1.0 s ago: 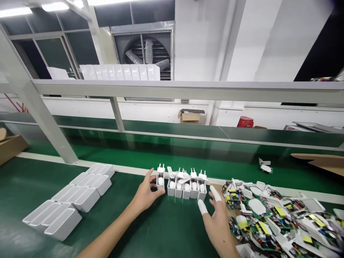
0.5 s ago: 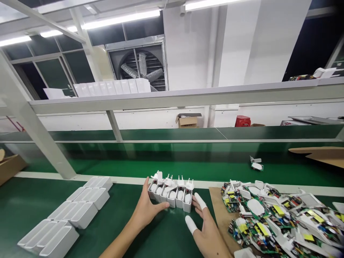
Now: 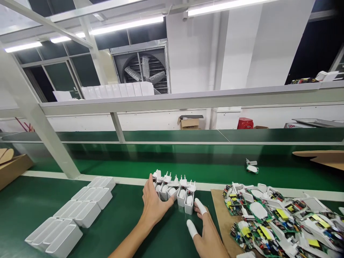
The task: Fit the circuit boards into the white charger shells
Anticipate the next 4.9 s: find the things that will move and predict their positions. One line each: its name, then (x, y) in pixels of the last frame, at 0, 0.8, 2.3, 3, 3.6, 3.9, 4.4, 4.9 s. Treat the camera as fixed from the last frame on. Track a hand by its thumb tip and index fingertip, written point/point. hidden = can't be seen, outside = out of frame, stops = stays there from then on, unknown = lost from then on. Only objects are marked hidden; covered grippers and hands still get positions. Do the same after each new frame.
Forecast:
bunch of white chargers: (166, 188) (173, 182) (180, 172) (175, 166) (170, 165) (165, 162) (160, 161) (154, 161)
left hand: (171, 194)/(151, 174) (178, 189)/(160, 166) unknown
right hand: (192, 221)/(195, 200) (195, 219)/(198, 198) (194, 180)/(192, 173) (188, 172)/(189, 167) (174, 165)/(176, 163) (174, 158)/(175, 155) (176, 165)/(176, 156) (162, 162)/(163, 159)

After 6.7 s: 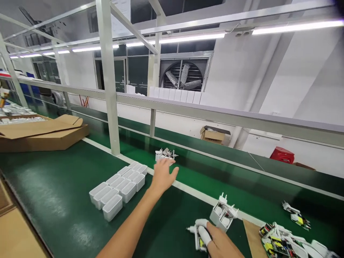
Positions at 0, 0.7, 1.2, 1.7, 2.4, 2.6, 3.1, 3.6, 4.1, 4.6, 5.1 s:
circuit board with white plug cap: hidden (216, 251) (212, 257) (218, 238) (216, 237) (214, 238) (216, 238) (217, 238) (218, 237) (217, 238) (216, 240)
white charger shell: hidden (193, 214) (195, 221) (197, 223) (202, 229) (203, 230) (203, 231) (203, 231) (204, 231) (205, 233) (206, 235)
left hand: (175, 168)/(175, 163) (192, 216)/(193, 220) (194, 239)/(197, 205) (197, 239)/(196, 198) (200, 237)/(213, 214) (201, 238)/(215, 216) (202, 239)/(215, 221) (205, 240)/(214, 221) (204, 239)/(215, 221) (202, 239)/(214, 222) (206, 245)/(216, 224)

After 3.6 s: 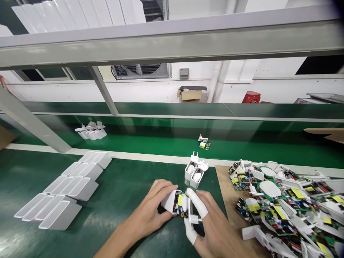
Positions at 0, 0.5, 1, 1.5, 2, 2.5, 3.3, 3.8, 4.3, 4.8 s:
circuit board with white plug cap: (182, 204) (183, 204) (183, 205) (182, 206) (178, 199) (179, 198) (175, 201) (175, 201) (174, 203) (175, 209)
white charger shell: (170, 201) (171, 201) (172, 202) (173, 204) (179, 204) (180, 203) (179, 204) (178, 207) (177, 209) (178, 212)
circuit board with white plug cap: (204, 143) (204, 143) (204, 143) (204, 143) (204, 143) (204, 143) (149, 178) (143, 179) stops
left hand: (174, 208)/(180, 188) (173, 207)/(181, 188) (172, 207)/(180, 189) (175, 211)/(182, 191) (175, 204)/(177, 180) (163, 157)/(166, 150) (151, 177)/(149, 163) (177, 215)/(169, 180) (168, 202)/(169, 190) (161, 203)/(163, 183)
right hand: (196, 216)/(189, 188) (198, 218)/(188, 189) (197, 219)/(187, 190) (196, 218)/(186, 191) (190, 212)/(185, 194) (191, 214)/(177, 206) (191, 217)/(178, 207) (189, 218)/(174, 209) (187, 217)/(176, 210) (185, 218)/(179, 205)

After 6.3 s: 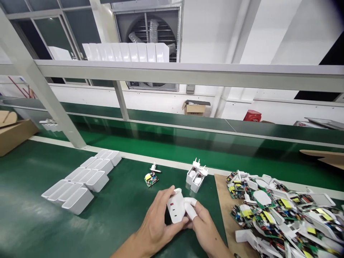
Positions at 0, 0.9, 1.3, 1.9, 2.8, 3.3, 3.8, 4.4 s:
white charger shell: (176, 208) (181, 176) (182, 195) (184, 203) (189, 196) (185, 205) (189, 212) (187, 209)
left hand: (182, 216)/(175, 187) (184, 183)/(182, 163) (180, 200)/(181, 180) (185, 209)/(177, 184) (186, 212)/(167, 171) (188, 217)/(175, 176) (197, 231)/(185, 190) (193, 223)/(185, 190)
right hand: (185, 205)/(178, 205) (199, 194)/(202, 181) (189, 201)/(189, 195) (190, 200)/(182, 200) (190, 210)/(183, 198) (191, 197)/(187, 193) unknown

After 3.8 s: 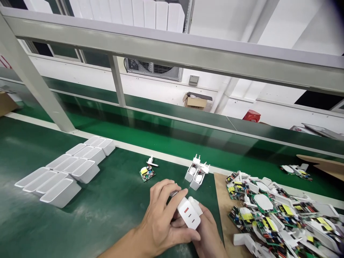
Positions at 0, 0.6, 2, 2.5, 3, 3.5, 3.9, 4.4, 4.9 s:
circuit board with white plug cap: hidden hidden hidden hidden (178, 188) (184, 165) (186, 171) stops
white charger shell: (189, 214) (186, 210) (185, 206) (187, 207) (177, 192) (183, 168) (185, 176) stops
circuit board with white plug cap: (147, 171) (147, 171) (147, 171) (147, 171) (147, 171) (147, 171) (147, 171) (147, 171) (139, 186)
left hand: (199, 239)/(187, 192) (196, 231)/(187, 191) (185, 211)/(183, 183) (184, 210)/(184, 182) (176, 196)/(173, 168) (193, 182)/(185, 148) (182, 168)/(174, 142) (98, 161)/(96, 156) (87, 173)/(89, 165)

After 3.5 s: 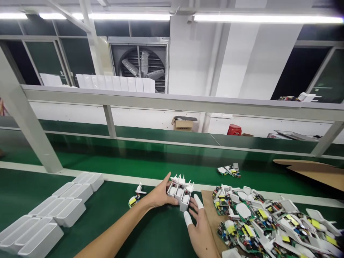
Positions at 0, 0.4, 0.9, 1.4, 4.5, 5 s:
white charger shell: (172, 191) (174, 199) stops
circuit board with white plug cap: (135, 199) (135, 199) (135, 199) (124, 216) hidden hidden
left hand: (180, 204)/(172, 171) (168, 191)/(160, 166) (87, 199)/(86, 193) (76, 213)/(78, 204) unknown
right hand: (188, 213)/(190, 199) (194, 211)/(197, 196) (152, 236)/(145, 213) (136, 226)/(134, 210) unknown

